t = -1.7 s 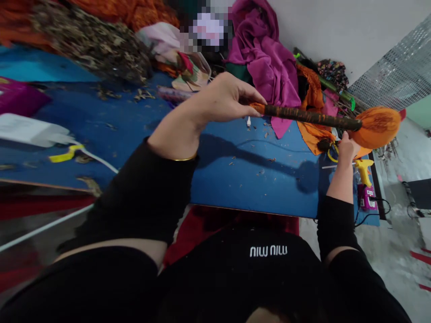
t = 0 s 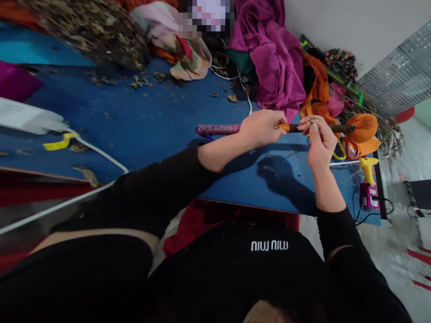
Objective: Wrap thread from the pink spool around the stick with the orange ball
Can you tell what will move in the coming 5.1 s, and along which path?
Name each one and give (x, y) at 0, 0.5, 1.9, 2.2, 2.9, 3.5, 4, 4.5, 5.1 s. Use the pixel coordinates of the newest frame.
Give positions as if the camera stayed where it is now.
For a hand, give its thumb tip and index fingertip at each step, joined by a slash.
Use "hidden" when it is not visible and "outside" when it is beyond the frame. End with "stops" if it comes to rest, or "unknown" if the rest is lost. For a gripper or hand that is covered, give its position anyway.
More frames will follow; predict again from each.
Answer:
wrapped stick with orange ball and pink end: (284, 128) (286, 131) (247, 98) (264, 104) (282, 118) (284, 127) (283, 131) stops
thin black thread: (304, 128) (297, 123) hidden (307, 118) (292, 126) (295, 137) (302, 135) (298, 125) (301, 124)
left hand: (281, 131)/(286, 128) (280, 133)/(285, 128) (252, 97)/(252, 96) (266, 110)/(270, 104) (284, 126)/(288, 125) (283, 134)/(285, 134) (280, 135)/(285, 133) (277, 133)/(283, 132) (280, 134)/(293, 121)

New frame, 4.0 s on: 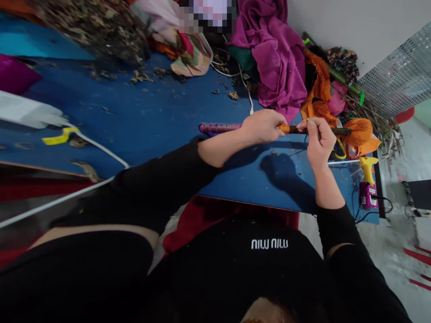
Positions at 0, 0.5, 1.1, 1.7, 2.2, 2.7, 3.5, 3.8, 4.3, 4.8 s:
wrapped stick with orange ball and pink end: (284, 129) (285, 129) (288, 129) (287, 129) (255, 95) (263, 101) (284, 119) (285, 123) (282, 122) (284, 127)
thin black thread: (303, 133) (299, 123) (302, 122) (301, 122) hidden hidden (289, 128) (292, 135) (296, 129) (301, 129)
left hand: (281, 133)/(285, 131) (278, 131)/(284, 130) (281, 133)/(294, 119) (282, 132)/(288, 125) (251, 100)/(260, 93) (267, 109)/(270, 100) (285, 127)/(290, 121) (284, 127)/(288, 119) (280, 127)/(285, 122) (279, 131)/(285, 127)
right hand: (312, 120)/(301, 128) (306, 121)/(297, 125) (308, 118)/(298, 123) (308, 118)/(301, 125) (370, 118)/(364, 127) (346, 122)/(345, 127) (301, 128)/(293, 138) (303, 122)/(298, 137) (301, 126)/(293, 134) (312, 119)/(302, 124)

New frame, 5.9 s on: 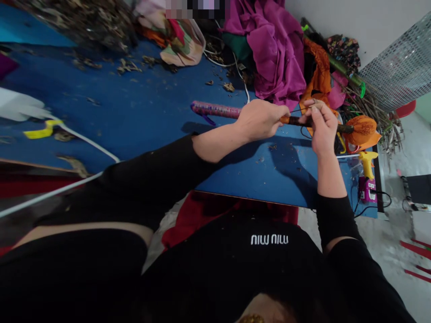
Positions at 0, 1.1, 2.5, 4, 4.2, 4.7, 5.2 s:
wrapped stick with orange ball and pink end: (284, 119) (267, 102) hidden (280, 122) (280, 121) (247, 82) (255, 87)
thin black thread: (300, 110) (305, 127) (290, 129) (288, 110) (288, 106) (332, 93) (300, 111)
left hand: (279, 122)/(285, 116) (278, 106)/(272, 101) unknown
right hand: (313, 106)/(306, 115) (330, 118)/(330, 118) (298, 114)/(291, 128) (289, 95)/(284, 107) (292, 91)/(289, 106) (373, 94)/(369, 102) (344, 101)/(345, 110)

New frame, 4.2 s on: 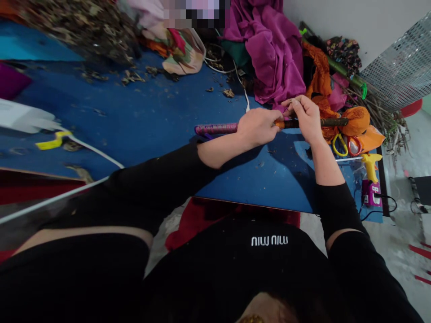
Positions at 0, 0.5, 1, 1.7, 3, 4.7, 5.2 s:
wrapped stick with orange ball and pink end: (279, 125) (245, 88) (254, 92) (272, 99) (275, 121) (253, 101) (264, 106)
thin black thread: (288, 109) (333, 95) (301, 113) (279, 104) (287, 112) (329, 107) (311, 116)
left hand: (275, 127)/(280, 121) (246, 92)/(251, 82) (259, 99)/(260, 90) (274, 106)/(279, 101) (271, 128)/(278, 123) (251, 109)/(259, 99) (266, 113)/(270, 103)
right hand: (291, 95)/(289, 110) (375, 94)/(371, 103) (345, 102)/(346, 112) (291, 106)/(284, 122) (290, 98)/(283, 116) (376, 102)/(374, 108) (345, 110)/(346, 111)

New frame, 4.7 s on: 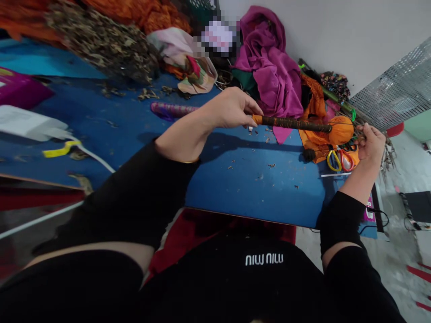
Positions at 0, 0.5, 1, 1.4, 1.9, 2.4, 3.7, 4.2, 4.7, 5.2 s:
wrapped stick with orange ball and pink end: (257, 119) (267, 124) (272, 117) (277, 132) (277, 135) hidden (272, 129) (259, 117) (273, 118) (274, 115)
thin black thread: (323, 127) (307, 133) (281, 127) (286, 134) (286, 139) (284, 129) (309, 119) (325, 123) (298, 125) (284, 124)
left hand: (255, 126)/(261, 118) (268, 130)/(272, 122) (274, 125)/(277, 118) (273, 141)/(282, 131) (274, 143)/(279, 141) unknown
right hand: (363, 125)/(362, 129) (337, 129)/(338, 131) (276, 129)/(281, 142) (291, 120)/(289, 133) (290, 120)/(289, 137) (288, 118)/(279, 127) (319, 114)/(320, 126) (367, 121)/(363, 130) (311, 121)/(309, 120) (292, 119)/(289, 130)

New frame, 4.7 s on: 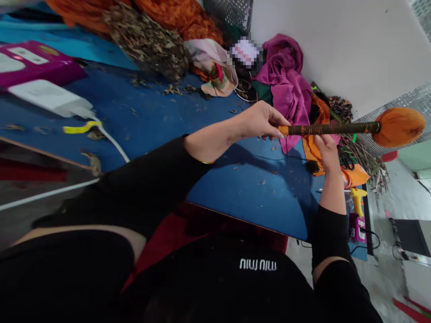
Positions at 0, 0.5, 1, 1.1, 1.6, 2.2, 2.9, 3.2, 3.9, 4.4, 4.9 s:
wrapped stick with orange ball and pink end: (283, 130) (284, 128) (286, 133) (286, 132) (285, 133) (285, 141) (282, 145) (281, 147) (282, 147) (266, 124) (272, 128)
thin black thread: (303, 139) (293, 137) (290, 143) (289, 142) (294, 137) (294, 147) (296, 146) (291, 141) (293, 143) (321, 135) (309, 145)
left hand: (281, 137)/(290, 129) (282, 135)/(291, 126) (284, 140)/(293, 134) (283, 139)/(293, 132) (283, 140)/(292, 131) (285, 148)/(289, 143) (278, 150)/(283, 146) (277, 151)/(281, 147) (278, 149)/(284, 144) (264, 128)/(272, 122) (272, 135)/(278, 128)
right hand: (315, 138)/(313, 136) (301, 134)/(296, 143) (281, 143)/(281, 140) (281, 141)/(280, 144) (310, 136)/(298, 146) (303, 133)/(294, 146) (298, 136)/(289, 143) (294, 135)/(285, 140) (294, 135)/(286, 141) (354, 137)/(351, 146) (344, 146)/(345, 151)

